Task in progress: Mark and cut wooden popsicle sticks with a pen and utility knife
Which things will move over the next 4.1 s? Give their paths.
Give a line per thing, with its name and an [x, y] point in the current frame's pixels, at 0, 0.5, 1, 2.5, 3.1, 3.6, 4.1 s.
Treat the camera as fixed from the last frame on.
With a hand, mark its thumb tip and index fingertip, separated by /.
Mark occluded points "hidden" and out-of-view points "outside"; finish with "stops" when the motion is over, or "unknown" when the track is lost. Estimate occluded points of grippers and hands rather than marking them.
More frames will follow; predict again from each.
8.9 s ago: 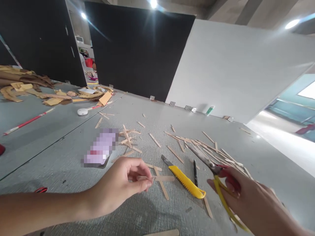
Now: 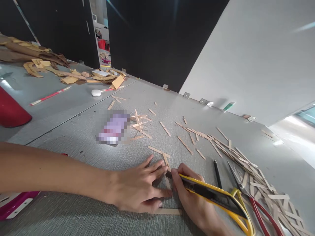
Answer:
yellow utility knife: [207, 191] [207, 193] [207, 196] [204, 183] [228, 193] [223, 160] [222, 154]
left hand: [160, 204]/[173, 195] [158, 198]/[173, 187] [157, 195]/[168, 185] [158, 196]/[172, 186] [157, 201]/[172, 191] [158, 204]/[173, 195] [157, 200]/[171, 196]

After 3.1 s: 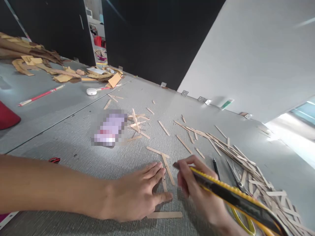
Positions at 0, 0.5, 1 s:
yellow utility knife: [229, 195] [222, 160] [222, 154]
right hand: [180, 161]/[181, 171] [218, 143]/[212, 140] unknown

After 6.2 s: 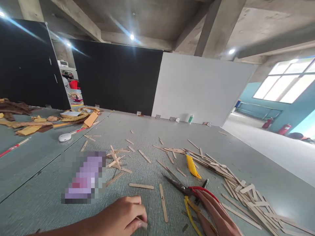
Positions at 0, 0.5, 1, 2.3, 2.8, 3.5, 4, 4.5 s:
scissors with red and yellow handles: hidden [196, 186] [205, 176] [207, 181] stops
black pen: [205, 184] [205, 184] hidden hidden hidden [168, 206] [159, 209] [158, 206]
wooden popsicle stick: [142, 186] [142, 186] [142, 186] [147, 203] [145, 200] [145, 200] [143, 202] [139, 202]
wooden popsicle stick with pen mark: [163, 203] [163, 203] [163, 203] [163, 203] [163, 203] [162, 193] [152, 196] [142, 199]
left hand: [137, 225]/[146, 228] [143, 224]/[146, 229] [144, 223]/[144, 225] [140, 210]/[139, 210] [135, 201]/[139, 205] [138, 200]/[141, 202] [140, 203]/[140, 205] [139, 210]/[141, 201]

